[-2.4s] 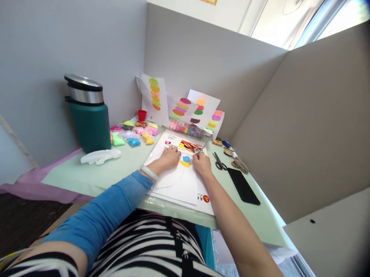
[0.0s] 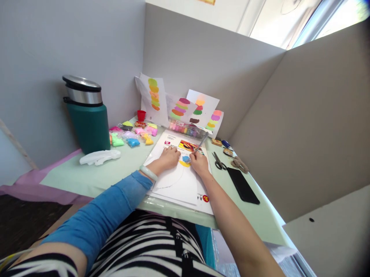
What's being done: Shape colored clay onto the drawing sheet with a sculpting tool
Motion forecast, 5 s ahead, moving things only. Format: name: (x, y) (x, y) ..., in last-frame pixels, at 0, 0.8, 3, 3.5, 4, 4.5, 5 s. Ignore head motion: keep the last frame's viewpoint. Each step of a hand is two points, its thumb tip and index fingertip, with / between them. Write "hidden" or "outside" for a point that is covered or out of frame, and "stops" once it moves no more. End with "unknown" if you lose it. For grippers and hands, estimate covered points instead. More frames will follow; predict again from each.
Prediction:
metal fork: (198, 148) (200, 149) (178, 146) (178, 146) (176, 145) stops
left hand: (178, 157)/(179, 156) (179, 157)/(179, 156) (183, 150)/(183, 155) (183, 151)/(183, 155) (182, 151)/(182, 154) (180, 149)/(180, 153) (178, 149)/(178, 153)

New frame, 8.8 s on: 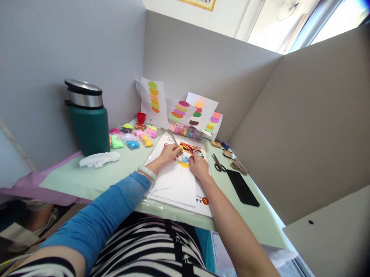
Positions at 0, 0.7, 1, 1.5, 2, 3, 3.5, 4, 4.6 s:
metal fork: (177, 145) (182, 147) (195, 142) (203, 149) (206, 146) (198, 149) stops
left hand: (181, 149)/(181, 153) (187, 153)/(185, 157) (183, 151)/(183, 154) (176, 159)/(180, 156) stops
right hand: (191, 158)/(190, 159) (185, 159)/(183, 161) (191, 153)/(191, 158) (196, 150)/(197, 152) (198, 148)/(199, 151) (190, 156)/(192, 156) stops

